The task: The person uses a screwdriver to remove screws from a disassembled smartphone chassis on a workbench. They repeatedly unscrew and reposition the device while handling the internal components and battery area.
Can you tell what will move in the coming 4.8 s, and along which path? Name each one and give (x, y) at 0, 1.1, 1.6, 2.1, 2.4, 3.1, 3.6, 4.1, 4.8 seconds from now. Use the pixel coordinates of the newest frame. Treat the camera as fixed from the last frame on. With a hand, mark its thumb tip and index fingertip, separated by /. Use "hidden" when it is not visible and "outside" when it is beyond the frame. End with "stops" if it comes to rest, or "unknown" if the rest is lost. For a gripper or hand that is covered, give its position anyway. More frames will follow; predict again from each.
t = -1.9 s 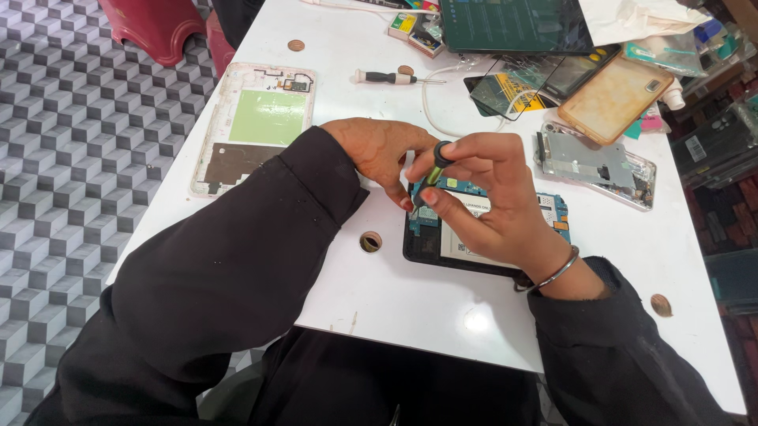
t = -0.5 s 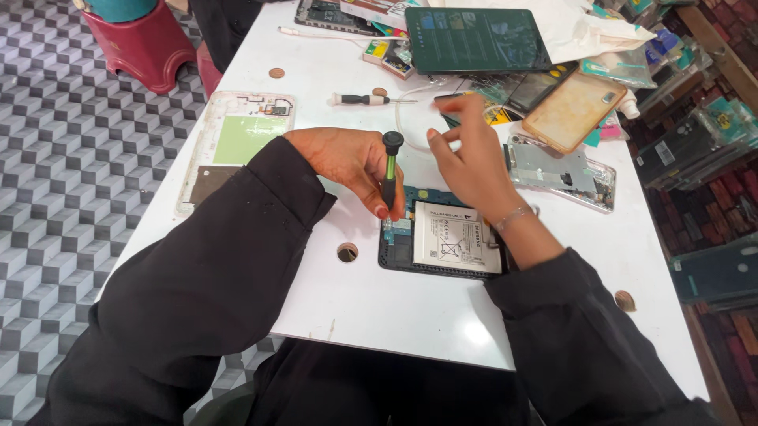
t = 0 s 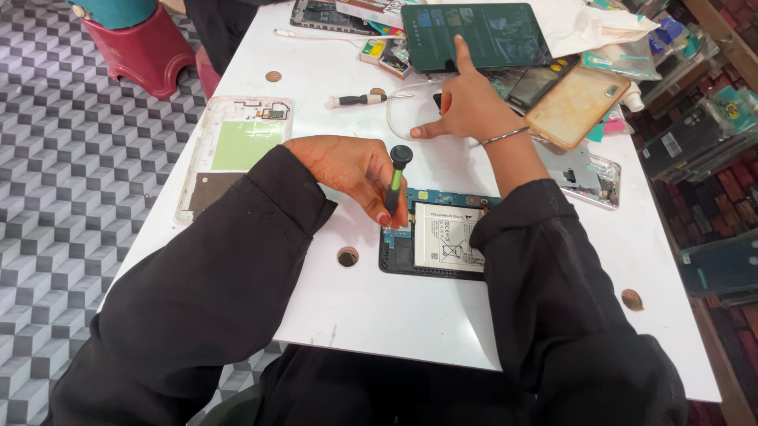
black and green precision screwdriver: (394, 189) (395, 196) (405, 198) (406, 206) (407, 205) (410, 207) (409, 210) stops

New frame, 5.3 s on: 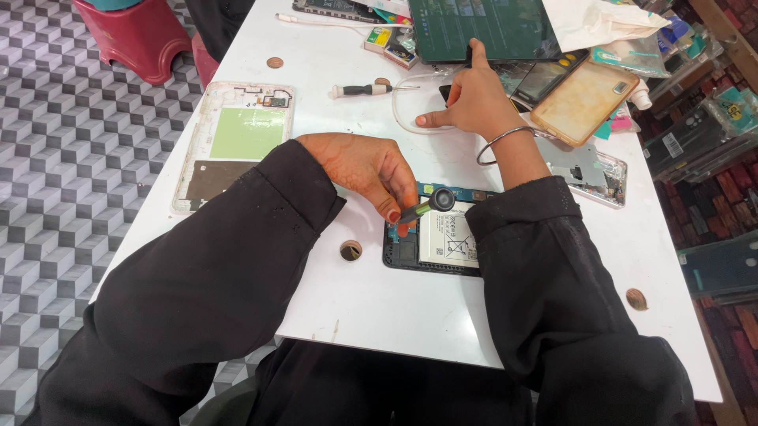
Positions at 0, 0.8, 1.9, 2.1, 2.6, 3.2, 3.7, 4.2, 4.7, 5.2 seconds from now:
black and green precision screwdriver: (417, 211) (416, 202) (405, 194) (410, 193) (402, 202) (401, 201) (407, 190) (412, 189) (414, 194) (411, 198)
left hand: (393, 227)/(410, 225) (388, 219)/(406, 221) (392, 199)/(421, 166) (393, 203)/(409, 182) (380, 217)/(416, 177) (385, 220)/(416, 180) (386, 217)/(421, 171) (386, 218)/(415, 175) (385, 219)/(410, 182) (385, 219)/(416, 179)
right hand: (419, 125)/(456, 107) (449, 200)/(434, 93) (397, 204)/(419, 164) (397, 214)/(432, 164) (385, 223)/(414, 170) (400, 215)/(410, 171) (400, 214)/(425, 160) (407, 210)/(430, 155) (415, 209)/(440, 166) (407, 211)/(432, 175)

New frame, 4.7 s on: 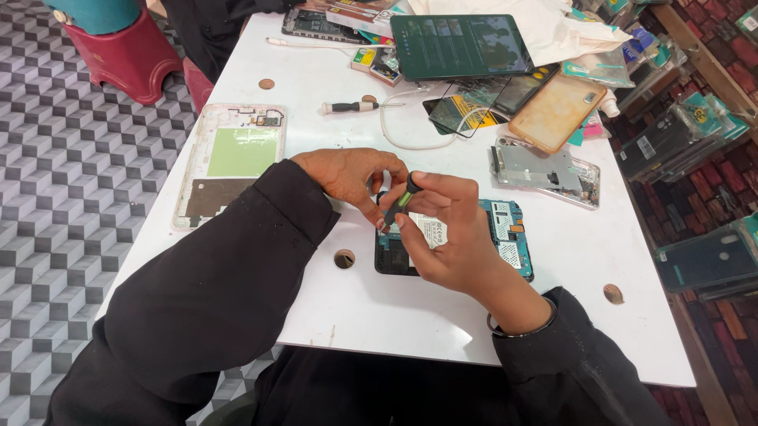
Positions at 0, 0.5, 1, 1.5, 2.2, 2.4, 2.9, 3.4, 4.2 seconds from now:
black and green precision screwdriver: (399, 204) (396, 208) (403, 198) (460, 165) (520, 183) (516, 183) (498, 186) (503, 143) (469, 173)
opened phone chassis with blue board and white battery: (452, 237) (452, 237) (452, 237) (452, 237) (453, 236) (455, 236) (432, 237) (421, 235) (421, 235)
left hand: (375, 229)/(397, 194) (374, 230)/(403, 190) (368, 235)/(393, 195) (368, 234)/(406, 192) (367, 212)/(400, 174) (352, 120)/(349, 101) (330, 150)/(326, 139) (332, 150)/(327, 143) (427, 162)/(429, 163)
right hand: (401, 218)/(422, 177) (393, 220)/(415, 186) (400, 213)/(427, 169) (445, 166)/(490, 132) (481, 233)/(532, 189) (481, 232)/(520, 175) (462, 231)/(500, 178) (461, 168)/(505, 152) (444, 170)/(450, 155)

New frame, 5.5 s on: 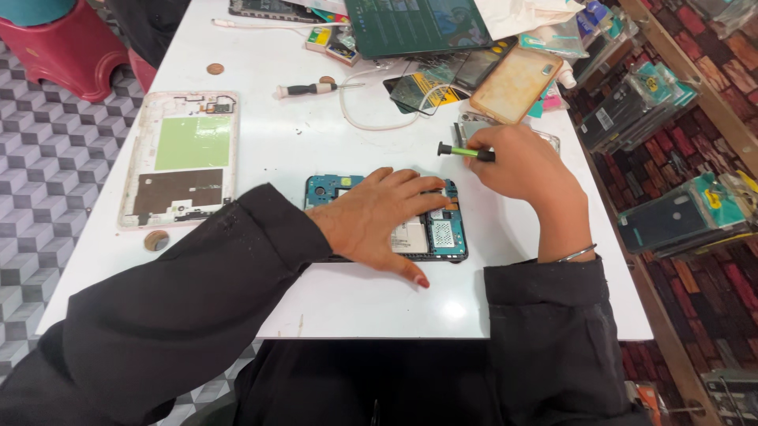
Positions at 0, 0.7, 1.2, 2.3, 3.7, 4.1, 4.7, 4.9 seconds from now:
black and green precision screwdriver: (470, 153) (455, 148) (445, 140) (448, 134) (431, 149) (421, 145) stops
opened phone chassis with blue board and white battery: (385, 218) (360, 193) stops
left hand: (419, 281)/(442, 204) (408, 236)/(419, 178) stops
right hand: (470, 163)/(472, 152) (447, 160)/(451, 155) (434, 151)/(439, 146) (438, 149)/(432, 147) (424, 158)/(424, 147) (423, 153)/(421, 145) (425, 154)/(421, 144) (429, 156)/(423, 143)

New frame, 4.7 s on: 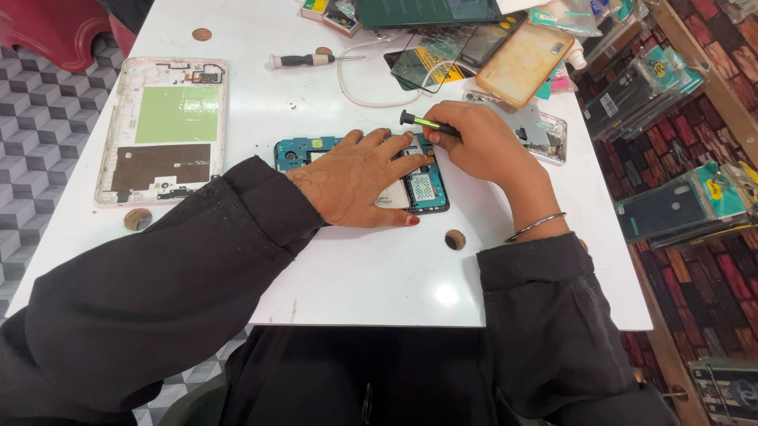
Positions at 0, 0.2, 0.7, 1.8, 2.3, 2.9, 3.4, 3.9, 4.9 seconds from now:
black and green precision screwdriver: (432, 124) (432, 124) (454, 83) (460, 81) (457, 86) (457, 92) (464, 88) (460, 90) (457, 92)
left hand: (412, 223)/(425, 162) (413, 223)/(425, 161) (414, 222)/(421, 160) (415, 219)/(421, 161) (414, 220)/(421, 160) (429, 194)/(422, 142) (423, 178)/(419, 147) (420, 174)/(416, 151) (326, 68)/(325, 62)
right hand: (431, 136)/(427, 125) (435, 137)/(429, 124) (452, 96)/(458, 94) (458, 89)/(494, 44) (454, 94)/(485, 53) (447, 97)/(483, 56) (460, 89)/(499, 51) (454, 90)/(491, 50) (444, 99)/(481, 54)

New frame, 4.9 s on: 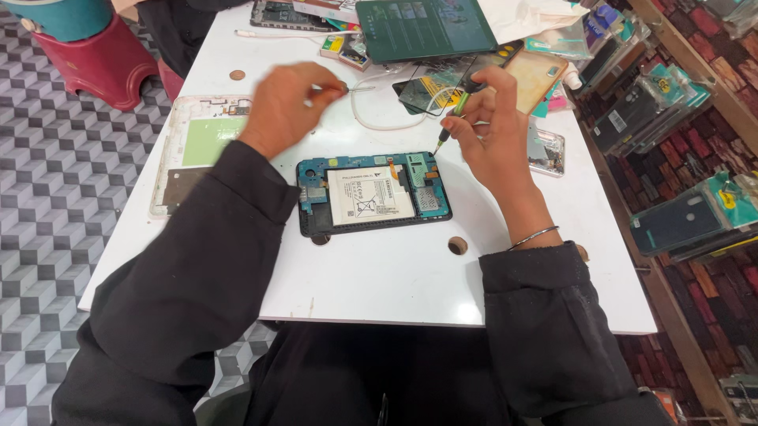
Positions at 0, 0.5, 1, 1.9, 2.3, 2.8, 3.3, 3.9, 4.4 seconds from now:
black and green precision screwdriver: (457, 111) (449, 112) (446, 108) (450, 109) (452, 108) (486, 88) (444, 135) (453, 132) (478, 155)
left hand: (339, 94)/(338, 89) (302, 124)/(308, 117) (300, 121)/(305, 122) (373, 154)/(400, 142) (395, 174)/(419, 168) (396, 167)/(420, 156) (403, 139)/(407, 138) (413, 137)/(422, 135) (412, 233)/(422, 181)
right hand: (446, 118)/(477, 77) (434, 115)/(467, 76) (435, 111)/(462, 71) (430, 115)/(469, 73) (437, 115)/(471, 73) (480, 83)/(507, 47) (416, 150)/(423, 132) (429, 136)/(438, 123) (455, 161)/(461, 155)

